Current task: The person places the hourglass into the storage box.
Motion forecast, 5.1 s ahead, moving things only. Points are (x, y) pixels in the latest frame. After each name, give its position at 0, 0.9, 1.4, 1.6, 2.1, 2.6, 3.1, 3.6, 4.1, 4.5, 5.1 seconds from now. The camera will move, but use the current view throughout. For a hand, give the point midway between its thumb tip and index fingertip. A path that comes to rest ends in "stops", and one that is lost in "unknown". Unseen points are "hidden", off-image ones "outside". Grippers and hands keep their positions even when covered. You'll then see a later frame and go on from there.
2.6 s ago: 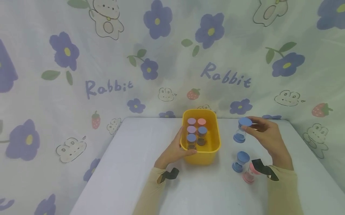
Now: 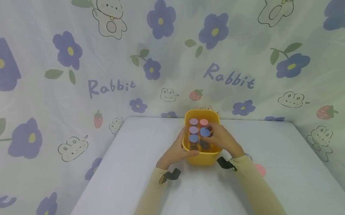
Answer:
blue hourglass: (248, 158) (248, 158) (248, 158) (248, 158) (248, 158) (248, 158) (248, 158) (248, 158) (248, 158) (248, 158) (244, 165)
right hand: (198, 136) (198, 141) (198, 143) (198, 143) (197, 142) (200, 137) (224, 133) (231, 140) (232, 145) (233, 154) (236, 159)

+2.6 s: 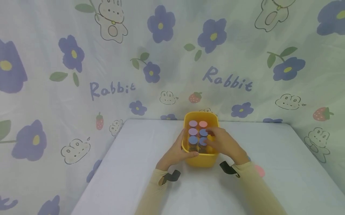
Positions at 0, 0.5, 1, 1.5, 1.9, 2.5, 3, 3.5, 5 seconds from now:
blue hourglass: (243, 161) (243, 161) (243, 161) (243, 161) (243, 161) (241, 163) (238, 156) (237, 145) (235, 135)
right hand: (200, 138) (222, 134) (230, 141) (230, 146) (232, 155) (235, 160) (234, 154) (231, 143) (231, 130)

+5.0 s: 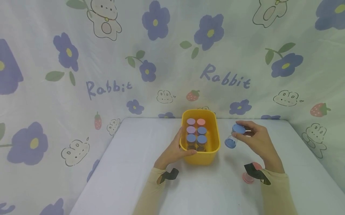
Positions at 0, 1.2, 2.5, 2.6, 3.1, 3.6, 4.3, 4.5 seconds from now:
blue hourglass: (234, 136) (219, 130) (195, 140) (195, 141) (193, 145) (194, 147) stops
right hand: (230, 129) (214, 122) (188, 135) (187, 137) (185, 145) (186, 148) stops

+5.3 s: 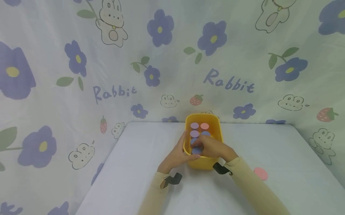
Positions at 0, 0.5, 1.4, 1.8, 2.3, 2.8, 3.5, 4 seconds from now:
pink hourglass: (260, 174) (260, 174) (260, 174) (260, 174) (260, 174) (260, 178) (256, 174) (254, 171)
right hand: (189, 153) (194, 146) (231, 148) (246, 158) (252, 172) (253, 176) (248, 169) (245, 165)

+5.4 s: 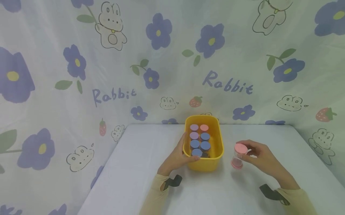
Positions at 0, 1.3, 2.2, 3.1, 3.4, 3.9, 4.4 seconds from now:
pink hourglass: (239, 156) (216, 139) (209, 146) (208, 150) (207, 152) stops
right hand: (232, 151) (208, 133) (201, 141) (201, 149) (200, 152) (200, 155) (201, 155)

